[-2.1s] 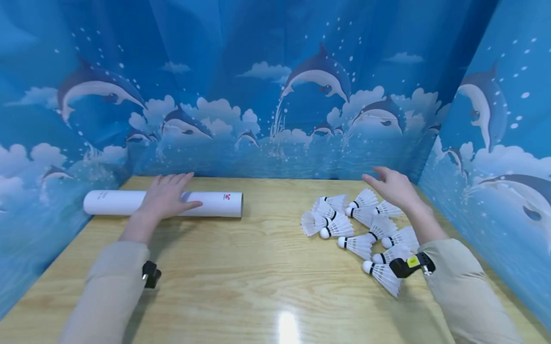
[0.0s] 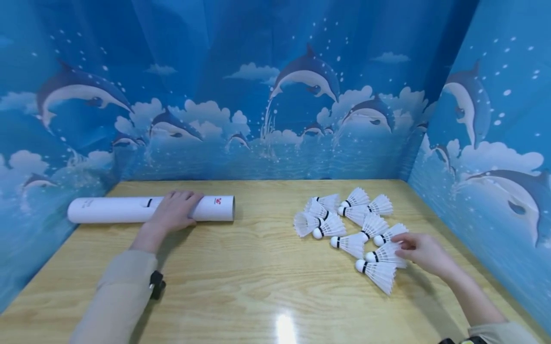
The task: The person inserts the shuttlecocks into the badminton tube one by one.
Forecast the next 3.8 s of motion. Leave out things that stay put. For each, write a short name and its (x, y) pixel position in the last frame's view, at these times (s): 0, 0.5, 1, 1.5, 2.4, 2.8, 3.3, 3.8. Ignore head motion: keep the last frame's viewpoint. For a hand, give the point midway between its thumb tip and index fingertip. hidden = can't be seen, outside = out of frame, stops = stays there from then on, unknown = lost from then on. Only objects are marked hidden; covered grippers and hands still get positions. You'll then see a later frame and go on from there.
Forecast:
white badminton tube: (151, 209) (153, 210) (161, 209) (173, 213) (187, 215) (191, 215) (196, 215) (196, 214)
white shuttlecock: (387, 254) (400, 249) (395, 232) (362, 216) (302, 202) (290, 203) (284, 202) (284, 204)
left hand: (200, 208) (201, 208) (209, 204) (221, 209) (233, 210) (237, 211) (242, 210) (243, 210)
right hand: (393, 248) (403, 241) (402, 220) (367, 205) (308, 195) (295, 197) (284, 197) (284, 202)

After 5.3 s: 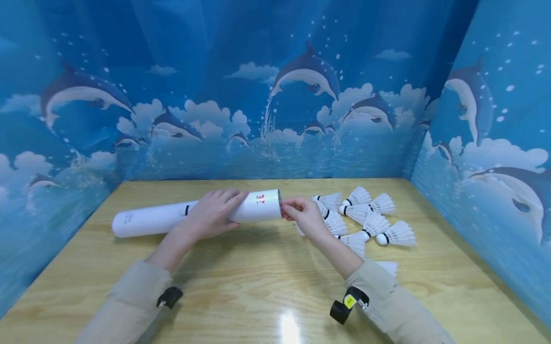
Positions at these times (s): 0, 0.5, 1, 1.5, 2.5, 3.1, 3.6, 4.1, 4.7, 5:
white shuttlecock: (388, 269) (388, 269) (388, 269) (388, 269) (378, 279) (384, 275) (387, 254) (362, 230) (320, 215) (304, 211)
right hand: (280, 206) (288, 209) (328, 212) (368, 225) (390, 259) (392, 260) (398, 245) (376, 221) (335, 206) (318, 201)

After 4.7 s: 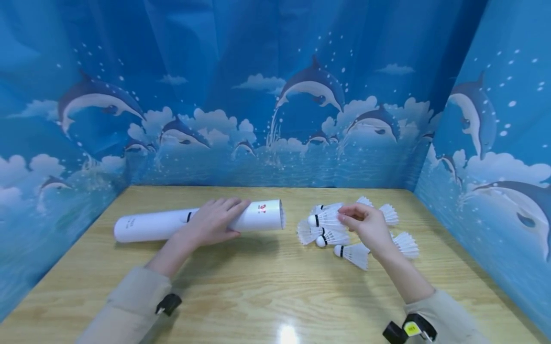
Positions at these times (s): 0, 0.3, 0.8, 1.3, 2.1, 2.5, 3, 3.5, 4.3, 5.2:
white shuttlecock: (329, 219) (313, 214) (293, 215) (291, 215) hidden hidden hidden hidden hidden hidden
right hand: (338, 214) (322, 209) (299, 210) (290, 211) (285, 215) (286, 216) (285, 215) (289, 216) (332, 226) (368, 247)

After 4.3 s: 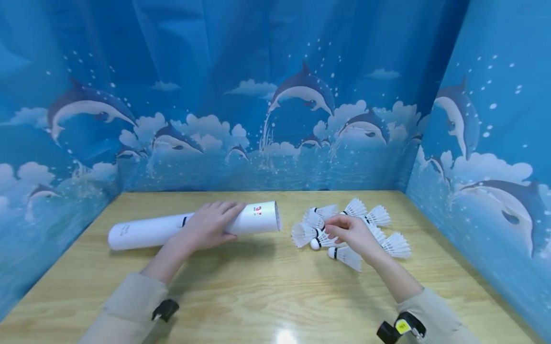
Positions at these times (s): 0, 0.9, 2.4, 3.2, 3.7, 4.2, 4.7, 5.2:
white shuttlecock: (347, 256) (348, 255) (358, 238) (315, 215) (292, 212) (282, 213) (282, 214) hidden
right hand: (326, 227) (361, 247) (365, 237) (322, 213) (298, 212) (283, 214) (282, 212) (278, 215)

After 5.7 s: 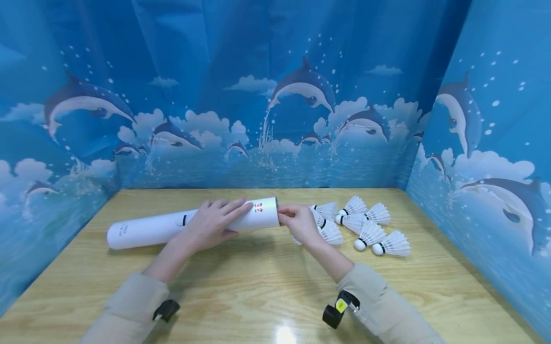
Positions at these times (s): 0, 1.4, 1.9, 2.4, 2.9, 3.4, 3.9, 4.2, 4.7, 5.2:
white shuttlecock: (332, 232) (332, 232) (332, 232) (328, 238) (335, 237) (330, 222) (318, 215) (309, 214) (295, 213) (284, 215)
right hand: (275, 214) (331, 213) (337, 225) (336, 232) (339, 231) (338, 216) (324, 210) (315, 209) (298, 210) (285, 213)

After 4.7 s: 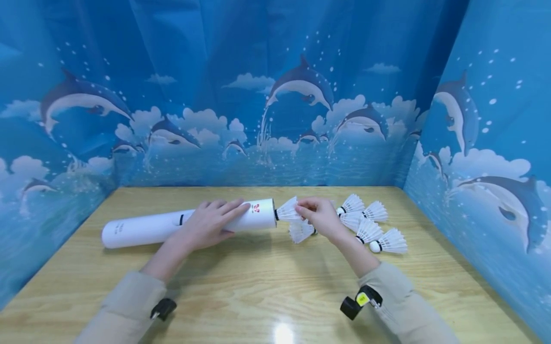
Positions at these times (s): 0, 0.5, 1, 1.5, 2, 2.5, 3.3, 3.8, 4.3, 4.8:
white shuttlecock: (300, 231) (300, 231) (300, 231) (300, 231) (300, 231) (300, 231) (299, 230) (299, 231) (294, 241) (300, 242)
right hand: (295, 208) (282, 211) (280, 209) (277, 209) (276, 212) (299, 208) (301, 221) (301, 226) (298, 232) (304, 231)

